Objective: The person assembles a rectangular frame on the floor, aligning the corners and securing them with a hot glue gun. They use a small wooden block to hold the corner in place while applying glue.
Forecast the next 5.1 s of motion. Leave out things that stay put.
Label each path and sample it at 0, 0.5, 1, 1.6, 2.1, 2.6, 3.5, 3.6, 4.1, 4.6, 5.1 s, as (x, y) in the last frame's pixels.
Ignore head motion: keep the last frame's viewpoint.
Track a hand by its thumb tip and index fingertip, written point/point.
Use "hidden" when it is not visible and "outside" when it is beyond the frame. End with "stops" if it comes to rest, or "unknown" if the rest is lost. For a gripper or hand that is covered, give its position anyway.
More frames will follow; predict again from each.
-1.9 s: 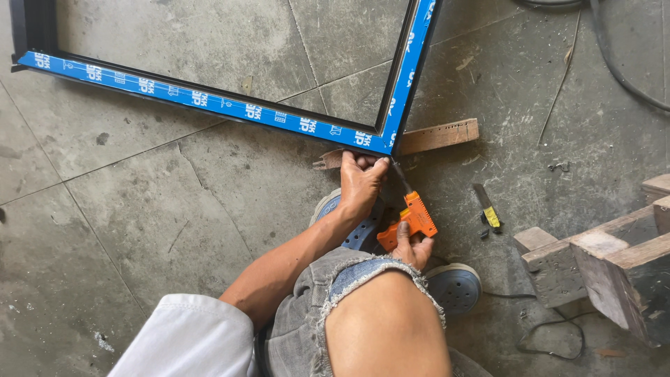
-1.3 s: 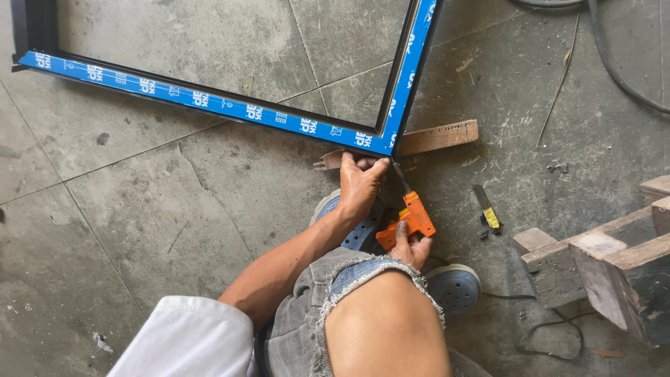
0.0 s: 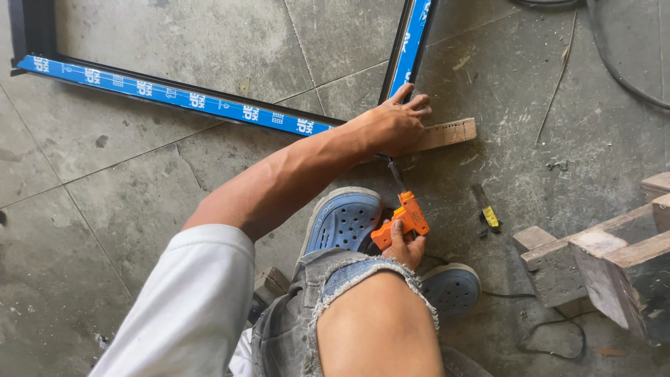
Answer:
left hand: (406, 136)/(403, 135) (403, 135)/(402, 130) (400, 136)/(401, 132) (402, 143)/(400, 137) (383, 169)/(377, 163) (382, 157)/(364, 153) stops
right hand: (398, 222)/(413, 227) (399, 221)/(415, 226) (399, 222)/(416, 227) (398, 222)/(419, 226) (402, 218)/(424, 224) (404, 216)/(428, 219) (402, 217)/(430, 220) (403, 218)/(428, 220) stops

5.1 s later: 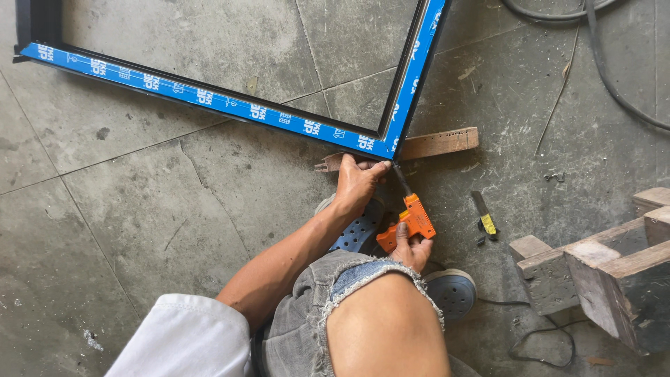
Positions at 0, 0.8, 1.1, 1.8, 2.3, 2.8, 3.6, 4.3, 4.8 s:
orange pistol-grip soldering gun: (415, 219) (412, 219) (412, 219) (446, 190) stops
right hand: (403, 223)/(424, 225) (400, 221)/(416, 225) (400, 222)/(412, 225) (442, 204)/(484, 212) (401, 160)/(400, 159) (402, 161)/(399, 161) stops

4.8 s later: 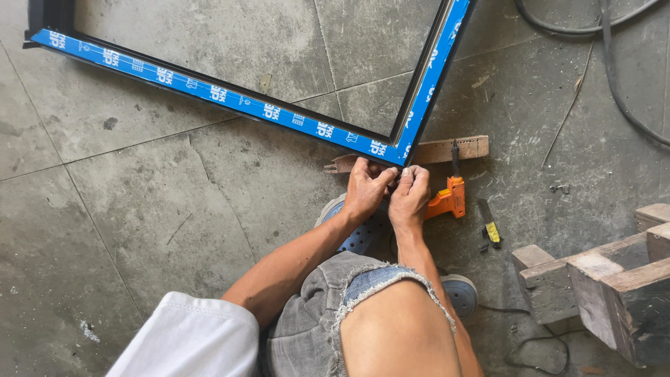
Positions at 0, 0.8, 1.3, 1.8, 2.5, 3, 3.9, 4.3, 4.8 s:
orange pistol-grip soldering gun: (453, 197) (453, 197) (453, 195) (467, 199) (462, 190) (445, 214) (447, 197) stops
blade with yellow-taped handle: (489, 224) (489, 224) (489, 224) (489, 224) (489, 224) (493, 212) (500, 158) stops
left hand: (393, 170)/(386, 163) (391, 176)/(385, 163) (399, 169)/(388, 165) (398, 170)/(384, 166) (461, 206)/(447, 203) (448, 208)/(441, 210) (442, 187)/(446, 199) (438, 184)/(443, 196) (448, 197)/(435, 197)
right hand: (409, 170)/(407, 171) (407, 170)/(405, 169) (423, 193)/(469, 214) (446, 203)/(472, 209) (448, 229)/(455, 214) (495, 228)/(496, 222) (506, 156)/(508, 156) (499, 156)/(502, 158) (498, 159)/(502, 159)

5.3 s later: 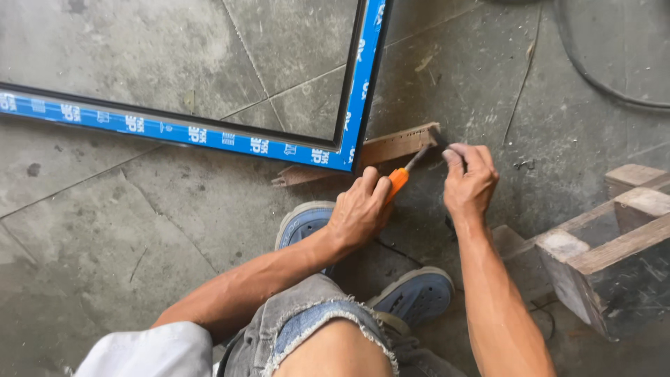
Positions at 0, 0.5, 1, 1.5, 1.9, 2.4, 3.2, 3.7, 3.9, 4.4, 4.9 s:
orange pistol-grip soldering gun: (395, 183) (393, 184) (393, 184) (391, 198) (393, 205) (395, 206) (426, 222) (429, 233) (426, 227) (423, 219) (398, 214)
blade with yellow-taped handle: (445, 148) (444, 147) (441, 144) (456, 146) (437, 153) (450, 153) (562, 235) (546, 209) (534, 202) (467, 207) (464, 202)
left hand: (390, 198)/(385, 186) (385, 200)/(387, 186) (384, 200)/(388, 185) (393, 196)/(383, 193) (387, 186)/(391, 201) (388, 192)/(394, 207) (417, 228)/(422, 225) (415, 242)/(432, 242) (413, 233)/(429, 235) (416, 226)/(416, 218) (404, 213)/(397, 202)
right hand: (447, 149)/(451, 148) (448, 150)/(450, 151) (450, 145)/(448, 146) (459, 150)/(460, 148) (439, 154)/(442, 155) (448, 157)/(453, 157) (548, 221)/(547, 211) (555, 214)/(555, 211) (543, 215)/(547, 201) (472, 215)/(475, 213) (465, 203)/(468, 204)

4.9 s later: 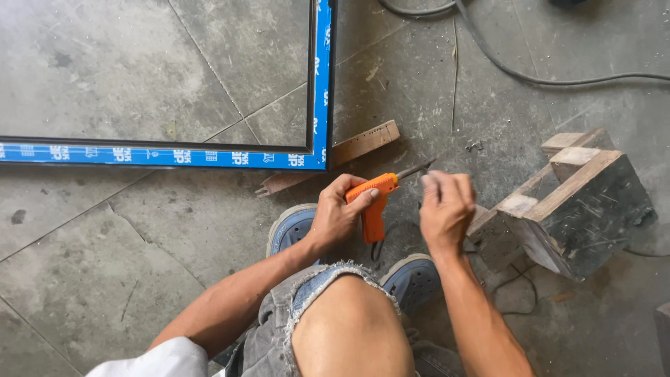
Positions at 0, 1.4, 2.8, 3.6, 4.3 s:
orange pistol-grip soldering gun: (373, 196) (362, 208) (411, 208) (375, 225) (369, 223)
blade with yellow-taped handle: (427, 177) (423, 187) (419, 192) stops
left hand: (377, 193)/(371, 186) (358, 192)/(361, 208) (356, 189)/(357, 190) (324, 175)/(313, 174) (325, 177)/(312, 173)
right hand: (427, 177)/(430, 177) (422, 168)/(426, 168) (396, 219)/(417, 210) (372, 235)/(399, 224) (363, 232)/(391, 221)

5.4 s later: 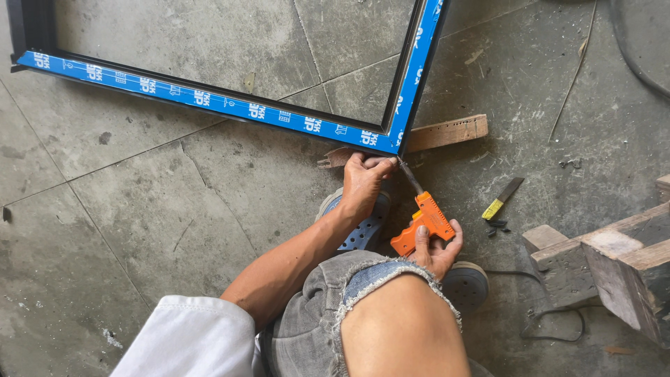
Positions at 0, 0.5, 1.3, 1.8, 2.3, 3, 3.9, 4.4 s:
orange pistol-grip soldering gun: (430, 218) (430, 217) (429, 218) (428, 220) (428, 219) (460, 235) (440, 223) (418, 212)
left hand: (395, 160)/(381, 153) (395, 160)/(381, 152) (396, 161)/(382, 152) (397, 162)/(383, 152) (390, 164)/(384, 153) (402, 157)/(381, 152) (400, 157)/(375, 149) (388, 156)/(367, 150)
right hand: (422, 227)/(455, 223) (425, 227)/(454, 223) (430, 223)/(450, 220) (433, 220)/(445, 222) (434, 222)/(440, 223) (466, 242)/(472, 246) (428, 228)/(465, 229) (404, 218)/(433, 212)

